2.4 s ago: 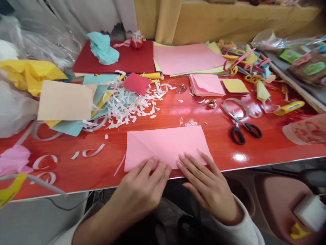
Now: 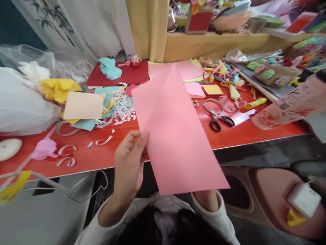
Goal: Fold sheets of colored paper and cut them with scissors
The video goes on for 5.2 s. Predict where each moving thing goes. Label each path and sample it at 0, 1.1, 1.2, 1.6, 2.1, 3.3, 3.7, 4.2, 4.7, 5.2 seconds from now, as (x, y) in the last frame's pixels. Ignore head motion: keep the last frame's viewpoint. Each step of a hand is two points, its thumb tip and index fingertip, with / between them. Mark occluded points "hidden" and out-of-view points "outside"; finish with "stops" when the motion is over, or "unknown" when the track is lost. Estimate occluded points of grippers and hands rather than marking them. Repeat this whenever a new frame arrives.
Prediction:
pink paper sheet: (176, 133) (174, 165) (173, 165) (172, 167) (173, 169) (179, 192) (175, 186) (186, 201) (234, 165) (179, 161)
left hand: (146, 134)/(148, 137) (153, 172)/(166, 154) (161, 186)/(162, 150) (166, 158)/(165, 150) (162, 158)/(164, 154) (164, 186)/(157, 197) (162, 186)/(166, 186) (176, 193)/(168, 200) (142, 175)/(142, 183) (155, 154)/(156, 151)
right hand: (202, 172)/(185, 155) (184, 158)/(178, 157) (185, 157)/(179, 157) (181, 159)/(176, 154) (182, 160)/(176, 158) (187, 172)/(183, 175) (183, 175)/(180, 182) (193, 181)/(189, 188) (267, 158)/(260, 156) (207, 163)/(204, 166)

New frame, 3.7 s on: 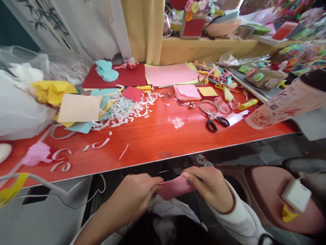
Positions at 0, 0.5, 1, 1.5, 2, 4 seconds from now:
pink paper sheet: (175, 187) (186, 202) (231, 164) (178, 162) (170, 162) (168, 145)
left hand: (161, 187)/(165, 188) (176, 194)/(168, 202) (141, 178)/(141, 186) (154, 155)/(155, 153) (152, 152)/(155, 152) (161, 139)/(168, 122)
right hand: (182, 176)/(180, 183) (193, 182)/(188, 189) (261, 156)/(255, 154) (206, 163)/(202, 166) (191, 165)/(188, 159) unknown

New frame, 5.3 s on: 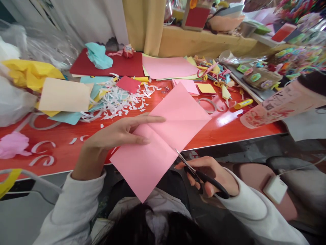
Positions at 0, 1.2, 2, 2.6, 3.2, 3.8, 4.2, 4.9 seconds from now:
pink paper sheet: (162, 140) (160, 140) (159, 146) (160, 151) (161, 154) (161, 157) (161, 158) (161, 156)
black-handled scissors: (196, 174) (192, 175) (187, 171) (184, 171) (182, 170) (179, 168) (177, 166) (173, 164)
left hand: (150, 140)/(164, 120) (148, 143)/(163, 123) (150, 147)/(166, 127) (151, 150)/(168, 131) (154, 153)/(172, 134) (155, 155)/(173, 137) stops
right hand: (205, 196)/(176, 170) (198, 196)/(176, 174) (184, 185)/(177, 175) (184, 185)/(172, 155) (179, 183)/(175, 157) (175, 179)/(171, 159) unknown

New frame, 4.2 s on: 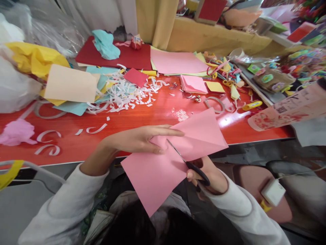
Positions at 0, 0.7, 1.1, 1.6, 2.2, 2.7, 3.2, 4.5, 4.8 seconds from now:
pink paper sheet: (172, 155) (171, 152) (171, 161) (171, 162) (162, 152) (160, 151) (170, 159) (154, 121) (156, 121)
black-handled scissors: (188, 164) (185, 161) (187, 161) (196, 163) (206, 165) (190, 161) (190, 163) (179, 174) (178, 167)
left hand: (166, 152)/(185, 135) (166, 153)/(185, 135) (165, 148)/(181, 133) (166, 149)/(181, 133) (158, 147)/(161, 128) (152, 170)/(155, 147) (161, 174)/(164, 151) (135, 138)/(130, 132) unknown

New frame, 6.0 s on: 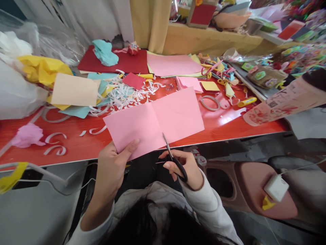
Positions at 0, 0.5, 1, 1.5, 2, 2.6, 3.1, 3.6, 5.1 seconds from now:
pink paper sheet: (155, 122) (152, 125) (154, 130) (152, 132) (151, 133) (151, 139) (148, 154) (148, 154) (146, 168)
black-handled scissors: (173, 159) (171, 156) (172, 154) (172, 154) (172, 152) (170, 152) (172, 158) (170, 158) (170, 156)
left hand: (138, 141)/(135, 136) (139, 142)/(136, 137) (141, 144)/(139, 139) (142, 146)/(141, 140) (143, 147)/(143, 140) (141, 124)/(145, 111) (152, 135)/(161, 127) (151, 138)/(159, 129) (156, 145)/(163, 133)
right hand: (161, 164)/(161, 160) (160, 162)/(159, 157) (161, 162)/(160, 156) (161, 164)/(167, 163) (161, 161)/(167, 162) (162, 165)/(169, 162) (164, 170)/(167, 163) (162, 170)/(166, 165) (160, 166)/(160, 161)

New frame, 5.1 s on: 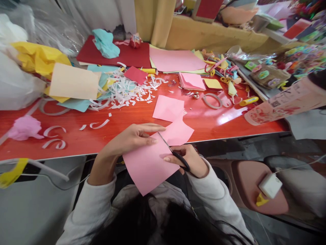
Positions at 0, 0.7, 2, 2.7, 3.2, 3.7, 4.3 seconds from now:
pink paper sheet: (149, 163) (133, 158) (168, 113) (185, 96) (218, 52) (198, 75) (198, 75)
black-handled scissors: (173, 152) (178, 158) (215, 116) (218, 114) (218, 114) (218, 114) (212, 114)
folded pink paper half: (169, 109) (169, 109) (169, 109) (169, 109) (169, 109) (174, 108) (168, 117)
small pink paper square: (179, 133) (169, 109) (169, 112) (185, 97) (217, 53) (198, 75) (198, 75)
left hand: (159, 141)/(166, 129) (139, 134)/(143, 120) (158, 104)/(156, 99) (173, 97)/(171, 96) (165, 89)/(165, 91) (172, 117)/(165, 99) (153, 110)/(152, 108)
right hand: (163, 162)/(162, 157) (172, 170)/(169, 161) (211, 124)/(218, 113) (197, 105)/(193, 107) (222, 64)/(221, 67) unknown

